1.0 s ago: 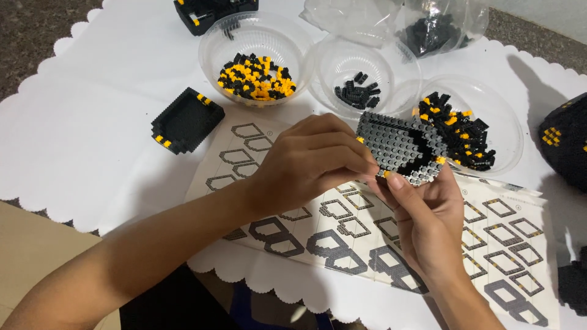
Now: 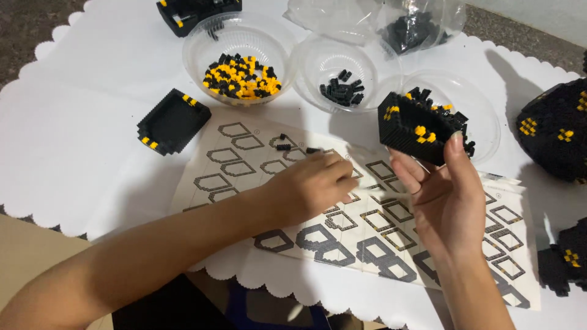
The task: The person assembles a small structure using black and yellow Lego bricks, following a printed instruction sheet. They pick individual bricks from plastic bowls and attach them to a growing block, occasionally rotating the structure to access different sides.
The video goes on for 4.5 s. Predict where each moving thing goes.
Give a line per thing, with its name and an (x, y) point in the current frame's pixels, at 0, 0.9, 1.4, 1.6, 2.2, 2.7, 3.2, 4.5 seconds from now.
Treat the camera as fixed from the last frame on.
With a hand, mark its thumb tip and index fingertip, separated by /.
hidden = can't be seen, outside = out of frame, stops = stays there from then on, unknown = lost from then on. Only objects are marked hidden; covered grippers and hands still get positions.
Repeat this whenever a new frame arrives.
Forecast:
black and yellow brick structure: (415, 128) (343, 175) (347, 177) (347, 176) (348, 177) (347, 176) (344, 176) (332, 177)
small white plastic mallet: (381, 192) (344, 152) (327, 177) (327, 184) (328, 181) (326, 185) (344, 182) hidden
left hand: (350, 196)/(351, 182) (300, 128)/(296, 148) (276, 174)/(304, 154) (279, 189)/(302, 169) (282, 209)/(291, 186) (278, 224)/(291, 194) (289, 222)/(306, 190) (327, 156)/(337, 148)
right hand: (447, 139)/(430, 133) (345, 200)/(359, 154) (339, 199)/(344, 153) (339, 199)/(345, 152) (341, 201)/(342, 167) (341, 200)/(343, 160) (343, 200)/(347, 172) (333, 197)/(347, 156)

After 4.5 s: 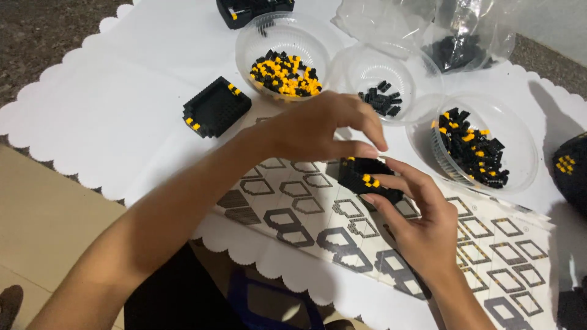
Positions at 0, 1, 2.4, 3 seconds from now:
left hand: (372, 158)/(382, 152) (344, 181)/(364, 161) (345, 173)/(369, 153) (348, 166)/(364, 152)

